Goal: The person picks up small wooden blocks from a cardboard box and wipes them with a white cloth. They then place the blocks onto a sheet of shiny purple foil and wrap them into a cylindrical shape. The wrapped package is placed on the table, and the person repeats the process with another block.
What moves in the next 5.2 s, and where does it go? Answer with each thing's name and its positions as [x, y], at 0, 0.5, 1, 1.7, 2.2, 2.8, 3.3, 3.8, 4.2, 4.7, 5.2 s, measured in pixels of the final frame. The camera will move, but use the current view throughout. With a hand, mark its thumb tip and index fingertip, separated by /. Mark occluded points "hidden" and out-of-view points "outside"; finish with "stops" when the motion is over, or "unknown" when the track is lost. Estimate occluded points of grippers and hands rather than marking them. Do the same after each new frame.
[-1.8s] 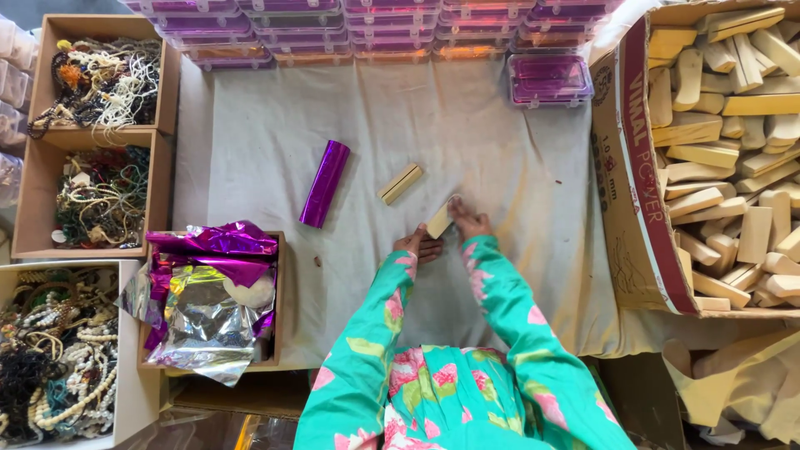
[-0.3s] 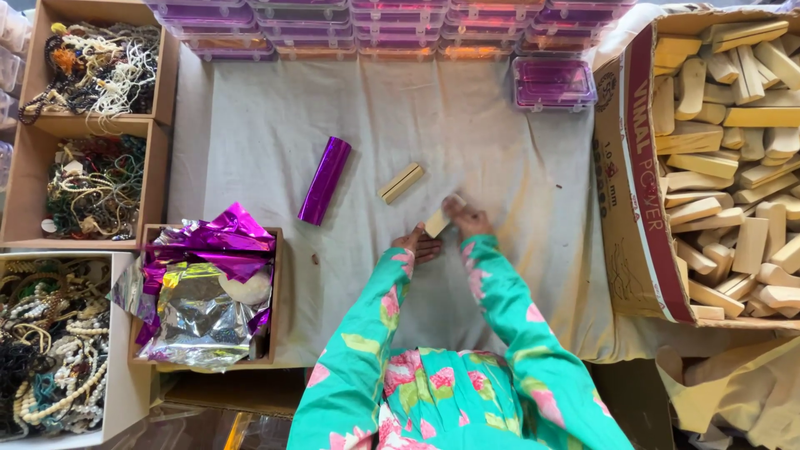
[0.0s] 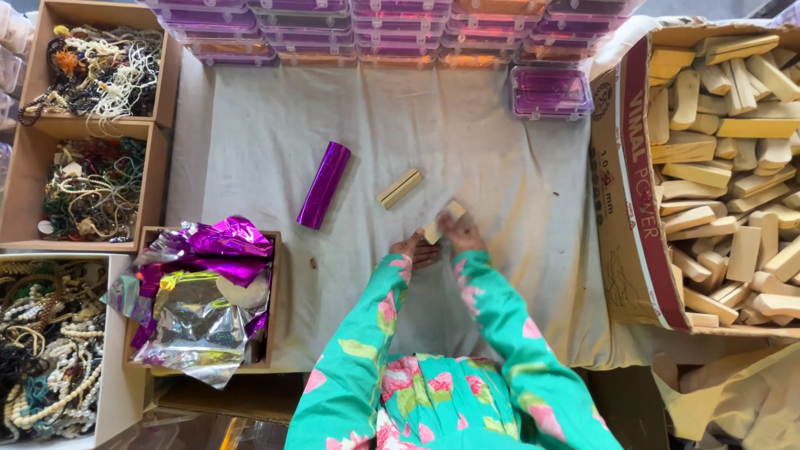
small whitish wiping cloth: [450, 208] [451, 207] [452, 206] [441, 232] hidden hidden [449, 200] [453, 202] [432, 231] hidden hidden
right hand: [458, 236]/[439, 217] [463, 233]/[446, 213] [465, 228]/[445, 204] [453, 250]/[436, 232] [462, 233]/[444, 209] [464, 228]/[446, 204] [459, 223]/[442, 197] [467, 227]/[448, 200] [455, 247]/[431, 228] [443, 253]/[423, 229] [446, 244]/[426, 225]

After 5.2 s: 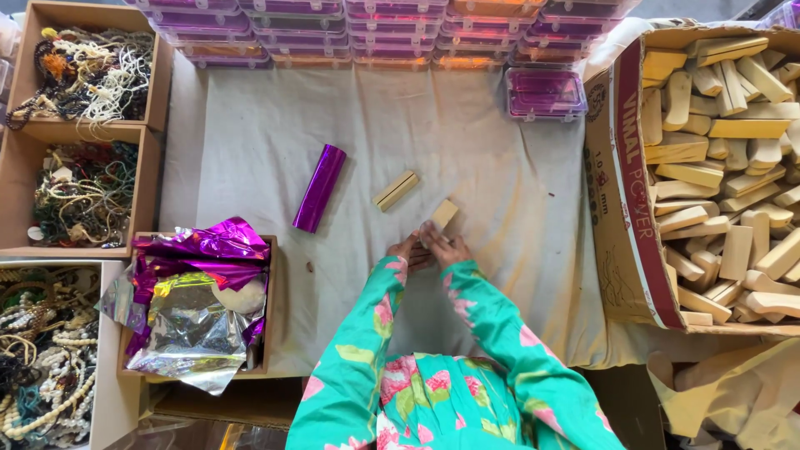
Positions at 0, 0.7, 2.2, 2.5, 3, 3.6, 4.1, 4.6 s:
small wooden block: [440, 219] [441, 223] [444, 225] [442, 224] [453, 227] [448, 229] [446, 237] [438, 227]
left hand: [416, 231]/[425, 243] [435, 243]/[431, 239] [431, 245]/[424, 233] [430, 241]/[424, 234] [432, 245]/[417, 237] [425, 250]/[421, 228] [421, 252]/[422, 234] [425, 245]/[419, 231]
right hand: [444, 247]/[424, 228] [466, 229]/[439, 211] [459, 267]/[440, 238] [466, 240]/[451, 207] [458, 251]/[441, 219] [455, 260]/[433, 236] [440, 262]/[423, 243] [448, 253]/[433, 225]

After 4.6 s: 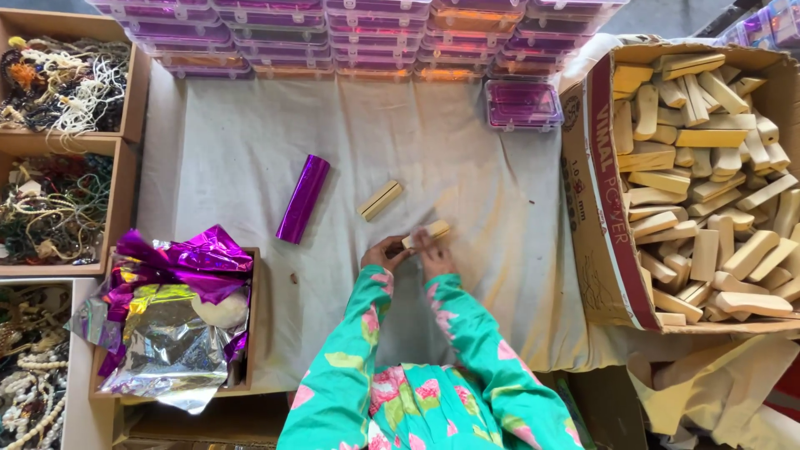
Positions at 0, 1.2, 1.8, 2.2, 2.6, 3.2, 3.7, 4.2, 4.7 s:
small wooden block: [425, 235] [436, 241] [428, 237] [421, 202] [430, 200] stops
small wooden block: [380, 199] [380, 199] [380, 199] [380, 199] [385, 198] [436, 239] [427, 237] stops
left hand: [413, 253]/[406, 239] [414, 242]/[416, 247] [408, 239]/[415, 250] [409, 216]/[421, 231] [378, 216]/[364, 195] [422, 248]/[415, 239] [407, 245]/[410, 236] stops
right hand: [435, 261]/[420, 233] [446, 255]/[437, 226] [452, 253]/[435, 230] [473, 250]/[462, 226] [474, 250]/[464, 225] [475, 246]/[465, 222] [451, 252]/[432, 231] stops

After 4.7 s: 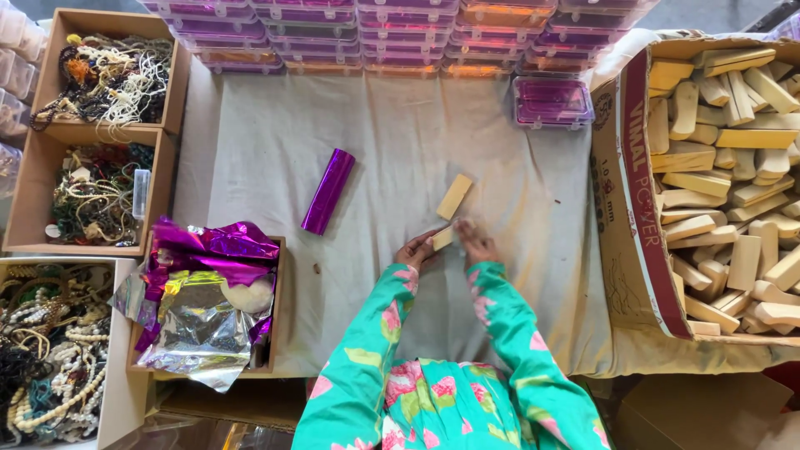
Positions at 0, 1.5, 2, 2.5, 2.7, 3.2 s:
small whitish wiping cloth: hidden [461, 239] [465, 238] [463, 240] [457, 240] [444, 242]
left hand: [429, 239]/[435, 233] [433, 244]/[428, 229] [439, 255]/[430, 227] [438, 253]/[432, 230] stops
right hand: [472, 247]/[456, 223] [475, 249]/[459, 225] [476, 249]/[461, 226] [477, 249]/[461, 225] [464, 258]/[451, 232] [456, 260]/[442, 234]

